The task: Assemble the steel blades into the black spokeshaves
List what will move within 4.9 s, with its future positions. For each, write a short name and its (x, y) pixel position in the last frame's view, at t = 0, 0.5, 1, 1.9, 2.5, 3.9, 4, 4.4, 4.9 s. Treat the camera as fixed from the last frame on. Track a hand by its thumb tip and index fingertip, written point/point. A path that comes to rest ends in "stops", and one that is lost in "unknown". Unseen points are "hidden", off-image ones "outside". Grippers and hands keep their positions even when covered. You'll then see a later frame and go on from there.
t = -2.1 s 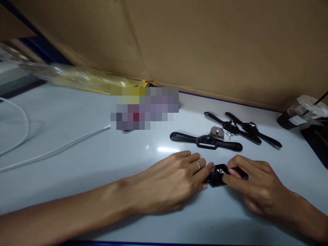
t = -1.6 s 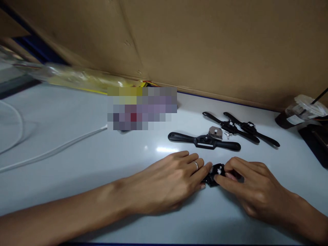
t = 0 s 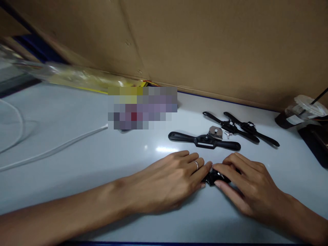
black spokeshave body: (216, 176) (219, 176) (218, 177) (216, 167) (208, 142) (204, 139) stops
black spokeshave body: (206, 141) (206, 141) (206, 141) (206, 141) (205, 133) (204, 129) stops
black spokeshave body: (249, 128) (249, 128) (249, 128) (254, 133) (230, 186) (221, 168) (219, 167) (219, 177) (220, 184)
slotted steel blade: (216, 133) (216, 133) (216, 133) (216, 133) (215, 126) (213, 120) stops
slotted steel blade: hidden (226, 163) (225, 162) (227, 159) (221, 144) stops
black cap plate: (217, 175) (227, 157) (225, 154) (221, 153) (226, 140) hidden hidden hidden hidden
black cap plate: (249, 126) (249, 126) (249, 126) (255, 131) (229, 182) (221, 164) (220, 165) (219, 174) (220, 181)
silver thumb screw: hidden hidden hidden hidden (230, 177) (221, 162) (220, 163) (219, 171) (221, 177)
left hand: (205, 181)/(206, 172) (204, 183)/(208, 171) (203, 176)/(208, 168) (197, 164)/(195, 170) (190, 144)/(188, 144) (204, 175)/(208, 164) (204, 176)/(208, 163) (186, 172)/(213, 163) (186, 175)/(215, 167)
right hand: (223, 175)/(214, 172) (228, 152)/(227, 154) (254, 133)/(248, 130) (259, 142)/(265, 146) (249, 193)/(250, 197) (235, 173)/(230, 159) (233, 166)/(230, 160) (235, 169)/(218, 172) (240, 167)/(223, 175)

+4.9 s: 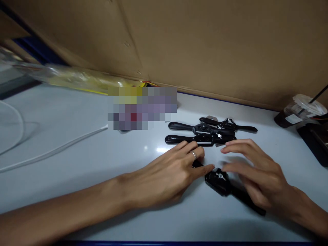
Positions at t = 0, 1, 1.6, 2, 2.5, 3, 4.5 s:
black spokeshave body: (219, 182) (218, 175) (218, 175) (218, 175) (219, 175) (218, 175) (221, 178)
black cap plate: (219, 180) (219, 173) (219, 173) (219, 173) (219, 173) (219, 173) (228, 149)
silver thumb screw: (220, 176) hidden (222, 171) (222, 172) (221, 170) (219, 168) (230, 151)
left hand: (185, 174)/(214, 166) (197, 179)/(210, 169) (196, 179)/(209, 170) (195, 179)/(211, 169) (194, 178)/(210, 169) (197, 177)/(210, 169) (195, 172)/(211, 167)
right hand: (238, 165)/(222, 173) (233, 173)/(227, 191) (234, 175)/(228, 190) (233, 177)/(230, 195) (237, 171)/(228, 186) (237, 170)/(227, 184) (227, 152)/(227, 152)

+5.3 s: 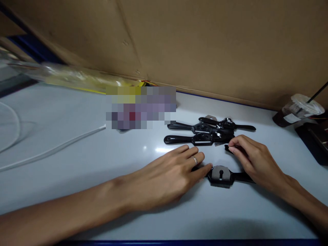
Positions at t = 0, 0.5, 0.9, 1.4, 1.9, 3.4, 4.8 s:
black spokeshave body: (221, 177) (221, 177) (221, 177) (221, 177) (221, 177) (221, 177) (210, 151)
black spokeshave body: (226, 124) (226, 124) (226, 124) (226, 124) (226, 124) (226, 124) (248, 119)
slotted steel blade: (221, 174) (221, 174) (221, 174) (221, 174) (221, 174) (221, 170) (215, 140)
black cap plate: (227, 122) (227, 122) (227, 122) (227, 122) (227, 122) (227, 122) (249, 118)
left hand: (192, 171)/(209, 168) (190, 171)/(211, 167) (194, 172)/(209, 168) (194, 172)/(208, 169) (193, 172)/(207, 169) (193, 170)/(211, 167) (190, 151)/(207, 146)
right hand: (231, 147)/(231, 151) (234, 144)/(231, 149) (226, 150)/(215, 139) (233, 141)/(226, 129) (227, 149)/(216, 137) (223, 164)/(230, 170) (256, 131)/(257, 131)

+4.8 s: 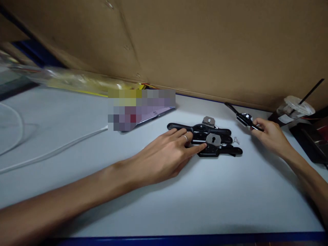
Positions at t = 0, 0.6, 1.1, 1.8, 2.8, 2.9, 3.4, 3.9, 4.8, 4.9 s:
black spokeshave body: (245, 120) (228, 160) (213, 177) (211, 180) stops
black cap plate: (246, 119) (229, 156) (214, 175) hidden (214, 179) stops
left hand: (190, 151)/(206, 146) (182, 152)/(195, 157) (208, 185)/(202, 172) (212, 191)/(207, 171) stops
right hand: (253, 131)/(254, 131) (249, 166)/(246, 170) (226, 176)/(233, 180) (218, 178)/(212, 179) (229, 174)/(220, 186) (230, 171)/(218, 178) (227, 177)/(215, 184) (226, 176)/(213, 180) (226, 178)/(217, 180) (217, 182)/(215, 179)

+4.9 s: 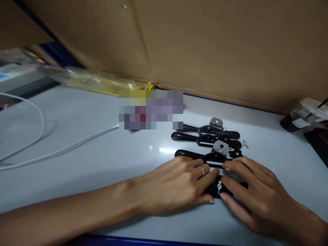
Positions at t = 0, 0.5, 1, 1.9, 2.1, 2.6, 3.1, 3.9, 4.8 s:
black spokeshave body: (220, 187) (219, 187) (220, 187) (220, 187) (220, 187) (221, 188) (221, 188) (220, 188) (217, 177)
slotted steel blade: (220, 148) (220, 148) (220, 148) (220, 148) (220, 148) (220, 148) (218, 146) (251, 147) (252, 149)
black cap plate: (220, 186) (223, 183) (257, 134) (253, 131) (249, 132) stops
left hand: (218, 200)/(214, 176) (217, 201)/(203, 185) (211, 199)/(202, 187) (210, 197)/(202, 189) (210, 197)/(202, 188) (209, 198)/(201, 187) (210, 197)/(202, 187) (211, 196)/(201, 188) (212, 183)/(200, 179)
right hand: (225, 189)/(222, 184) (219, 181)/(221, 182) (251, 134)/(263, 145) (254, 130)/(254, 129) (252, 131)/(252, 133) (256, 130)/(247, 121) (229, 162)/(221, 150) (255, 135)/(247, 139) (260, 130)/(251, 127)

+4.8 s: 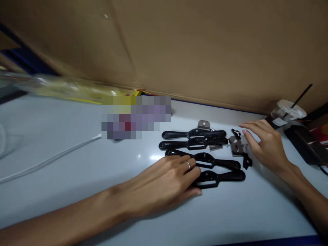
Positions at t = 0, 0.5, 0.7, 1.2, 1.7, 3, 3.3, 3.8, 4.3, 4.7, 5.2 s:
black spokeshave body: (207, 179) (208, 181) (208, 181) (208, 181) (208, 181) (208, 181) (208, 181) (208, 181) (208, 181) (208, 181) (209, 186)
slotted steel blade: (216, 147) (228, 143) (233, 141) (232, 139) (231, 136) stops
slotted steel blade: (238, 148) (238, 148) (238, 148) (238, 148) (238, 148) (231, 140) (233, 143) (233, 143) (240, 139) (211, 171) (209, 179)
left hand: (203, 185)/(190, 183) (201, 186)/(191, 187) (202, 186)/(192, 187) (205, 185)/(192, 187) (203, 186)/(191, 187) (202, 188)/(208, 169) (201, 187)/(208, 168) (202, 186)/(209, 168) (202, 183)/(199, 170) (204, 192)/(190, 181) (205, 194)/(187, 189)
right hand: (245, 130)/(237, 128) (227, 153)/(211, 148) (240, 137)/(231, 135) (238, 137)/(231, 135) (250, 138)/(249, 142) (232, 143)/(231, 139) (232, 145)/(228, 140) (232, 150)/(229, 138) (240, 135)/(245, 143) (217, 167)/(223, 177) (213, 171)/(214, 181)

